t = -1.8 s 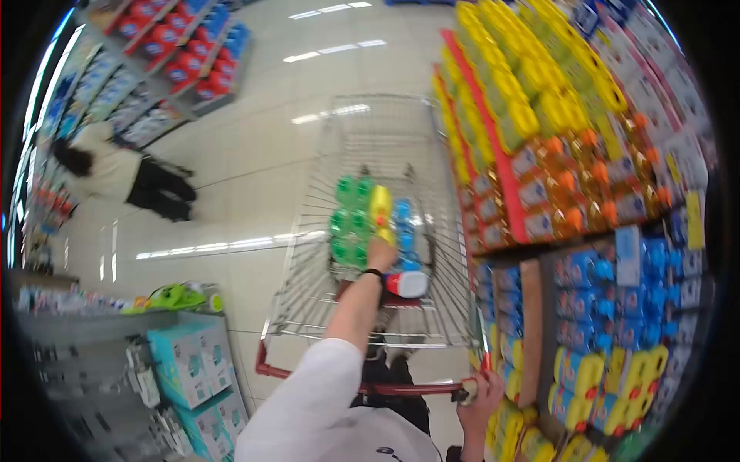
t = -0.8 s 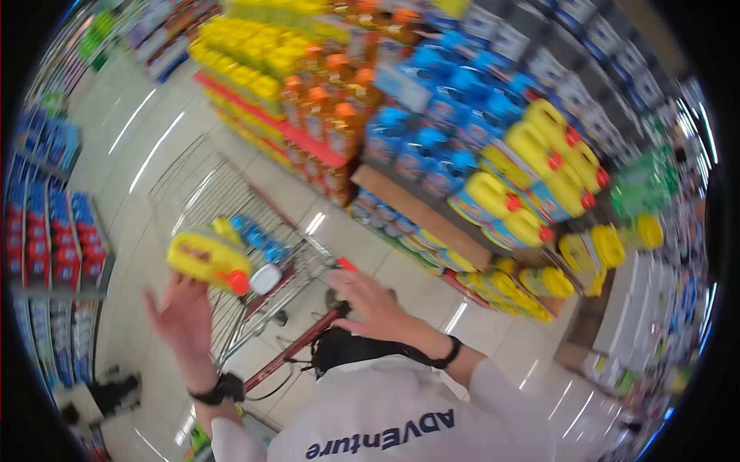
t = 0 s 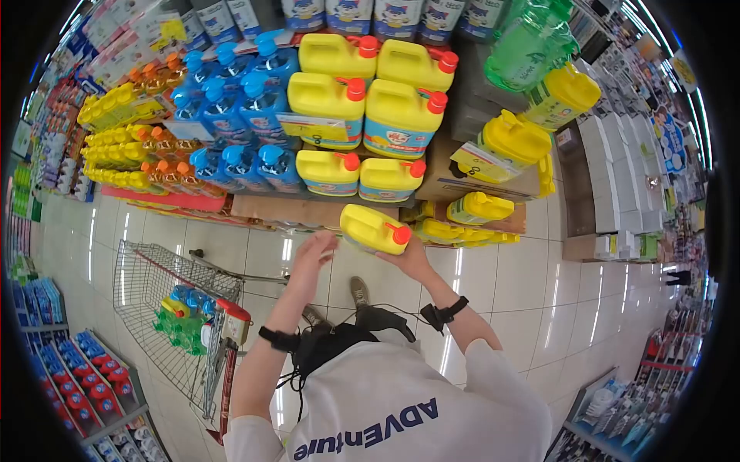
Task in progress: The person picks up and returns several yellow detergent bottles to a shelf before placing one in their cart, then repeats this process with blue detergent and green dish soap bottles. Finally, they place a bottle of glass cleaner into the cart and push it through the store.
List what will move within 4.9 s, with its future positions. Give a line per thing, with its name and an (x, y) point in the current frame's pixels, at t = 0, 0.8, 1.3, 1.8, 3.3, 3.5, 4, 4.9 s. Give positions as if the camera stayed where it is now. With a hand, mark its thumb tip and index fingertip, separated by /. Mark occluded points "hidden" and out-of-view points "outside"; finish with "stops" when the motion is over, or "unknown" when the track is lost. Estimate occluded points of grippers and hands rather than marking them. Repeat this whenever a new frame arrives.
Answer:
metal shopping cart with red handle: (179, 323) (179, 323) (179, 323) (179, 323) (162, 307) (156, 310) (165, 304) (165, 304)
yellow detergent jug with red cap: (373, 229) (387, 214) stops
yellow detergent jug with red cap: (175, 307) (175, 307) (175, 307) hidden (122, 309) (100, 310) (237, 271) (321, 208)
left hand: (319, 231)/(334, 228) (359, 204)/(363, 211) (338, 222)/(345, 223) (106, 307)/(118, 296) (112, 310)/(112, 302) (88, 331)/(90, 302) (176, 300)/(190, 246) (304, 190)/(305, 190)
right hand: (379, 256)/(386, 227) (398, 230)/(406, 205) (400, 257)/(406, 239) (308, 285)/(305, 274) (200, 341)/(199, 331) (199, 343)/(195, 328) (266, 290)/(270, 254) (332, 229)/(349, 215)

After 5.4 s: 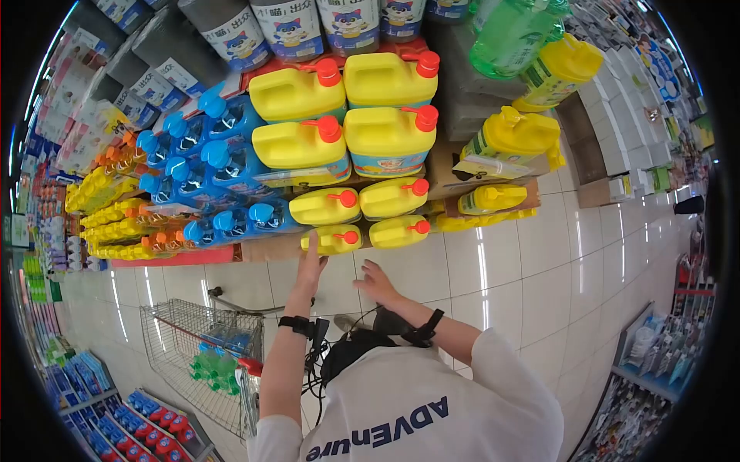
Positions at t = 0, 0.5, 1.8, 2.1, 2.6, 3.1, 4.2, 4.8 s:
metal shopping cart with red handle: (206, 358) (206, 358) (220, 396) (231, 403) (236, 406) (229, 417) (192, 360) (192, 360)
blue pump bottle: (215, 352) (215, 352) (215, 352) (215, 352) (215, 352) (215, 352) (228, 372) (229, 371)
left hand: (313, 233)/(316, 235) (312, 237)/(316, 241) (289, 417)/(263, 414) (298, 432)/(294, 432) (313, 444)/(312, 445) (240, 417)/(235, 417) (220, 367)/(215, 372) (229, 371)/(225, 374)
right hand: (356, 285)/(367, 260) (401, 269)/(406, 257) (328, 314)/(328, 308) (312, 321)/(312, 315) (315, 323)/(314, 316) (313, 316)/(313, 310) (281, 322)/(284, 311) (276, 331)/(279, 321)

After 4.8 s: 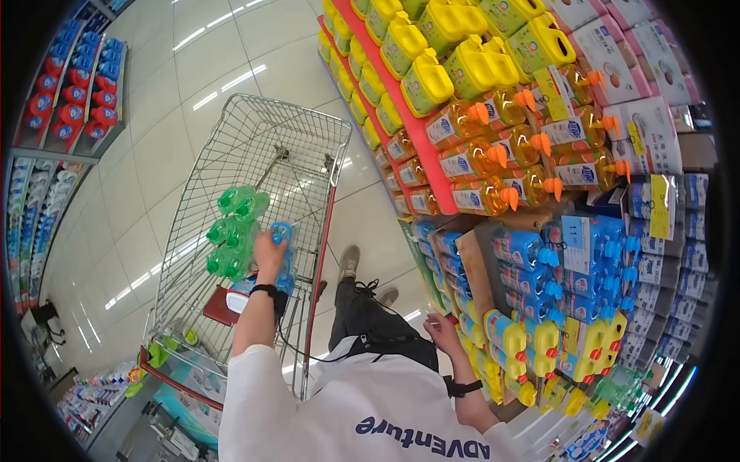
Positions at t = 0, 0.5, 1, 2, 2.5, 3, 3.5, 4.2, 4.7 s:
blue pump bottle: (280, 237) (310, 254) (500, 350) (507, 316) (502, 306) stops
left hand: (283, 241)/(273, 233) (307, 292)/(309, 265) (514, 398)/(539, 365) (501, 331)/(521, 312) (495, 318)/(508, 295) (488, 313)/(499, 294) (452, 282)/(451, 256) (285, 270)/(264, 258) (292, 261)/(273, 259)
right hand: (426, 324)/(429, 317) (414, 304)/(424, 280) (487, 369)/(533, 340) (490, 366)/(484, 356) (478, 370)/(476, 363) (472, 371)/(472, 363) (461, 356)/(461, 349) (438, 336)/(441, 327) (434, 352)/(438, 344)

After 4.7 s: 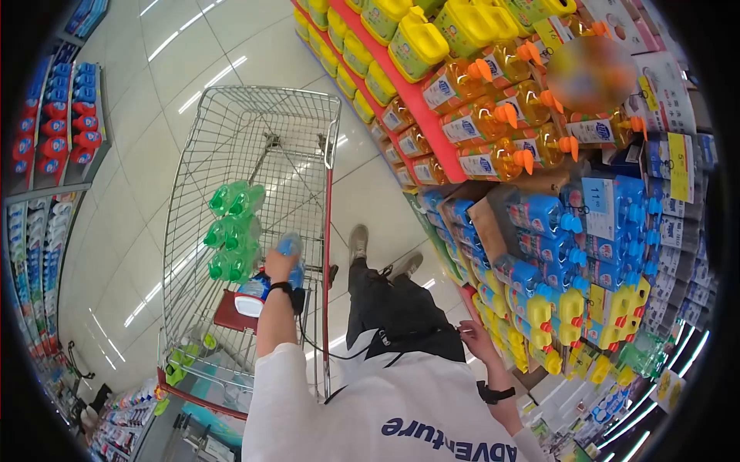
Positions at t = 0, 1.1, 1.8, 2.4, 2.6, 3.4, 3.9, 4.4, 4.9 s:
blue pump bottle: (288, 248) (496, 271) (520, 259) stops
blue pump bottle: (295, 276) (295, 276) (295, 276) (295, 276) (295, 276) (295, 276) (288, 277) (295, 274) (255, 264)
left hand: (297, 254)/(278, 254) (507, 262)/(495, 259) (541, 249)/(521, 259) (537, 248)/(515, 252) (538, 252)/(513, 247) (273, 255)/(254, 250) (288, 276)/(279, 285) (285, 267)/(291, 272) (246, 283)/(247, 274)
right hand: (458, 333)/(462, 324) (487, 304)/(519, 279) (507, 295)/(517, 276) (508, 302)/(508, 284) (498, 311)/(493, 297) (470, 297)/(468, 289) (472, 318)/(465, 307) (476, 319)/(477, 310) (466, 305)/(466, 296)

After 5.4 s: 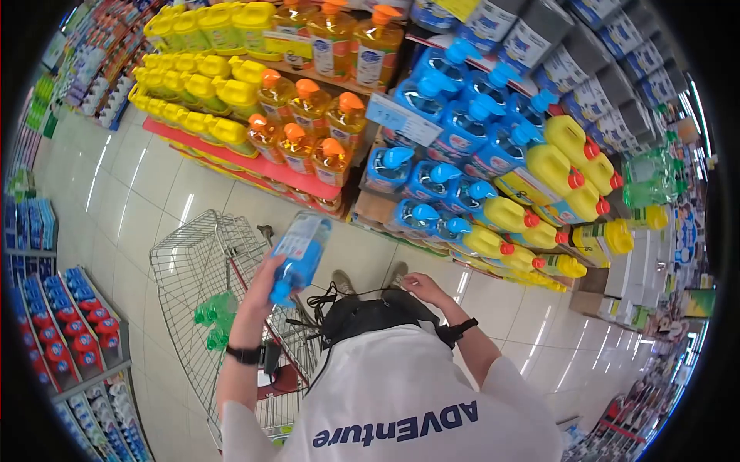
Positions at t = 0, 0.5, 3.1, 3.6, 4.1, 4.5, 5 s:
metal shopping cart with red handle: (225, 312) (225, 312) (225, 312) (225, 312) (245, 334) (253, 343) (308, 381)
blue pump bottle: (298, 254) (373, 211) (381, 209) stops
left hand: (282, 258)/(288, 245) (373, 188)/(376, 203) unknown
right hand: (403, 285)/(404, 279) (440, 304)/(438, 301) unknown

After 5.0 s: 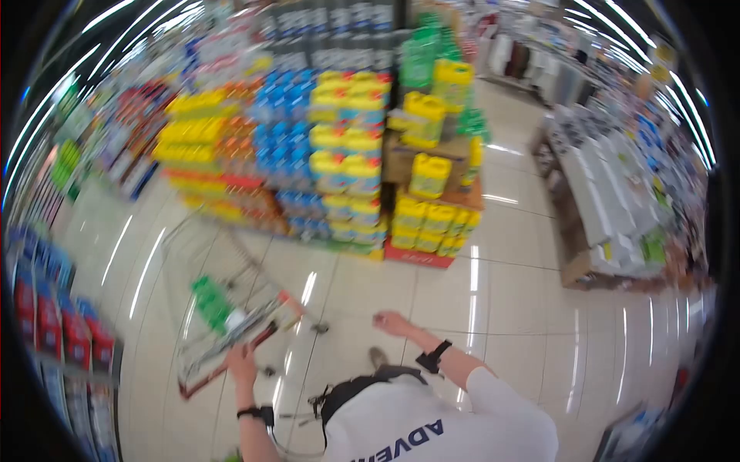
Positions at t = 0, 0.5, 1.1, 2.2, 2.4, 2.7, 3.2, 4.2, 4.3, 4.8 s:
metal shopping cart with red handle: (225, 298) (256, 301) (295, 308) (383, 331) (401, 336) (435, 332) (480, 327) (542, 298) (548, 297) (557, 289)
left hand: (251, 348)/(246, 347) (260, 408)/(254, 408) (332, 420)/(323, 425) (472, 418)/(466, 426) (498, 410)/(493, 417) (533, 394)/(531, 399) (578, 349)/(576, 355) (610, 276)/(610, 278) (611, 266)/(612, 269) (606, 240)/(607, 243)
right hand: (374, 324)/(376, 319) (338, 346)/(331, 331) (418, 329)/(407, 310) (524, 311)/(518, 298) (538, 304)/(535, 292) (555, 285)/(552, 277) (576, 254)/(575, 249) (579, 209)/(580, 207) (577, 204)/(578, 203) (569, 190)/(571, 190)

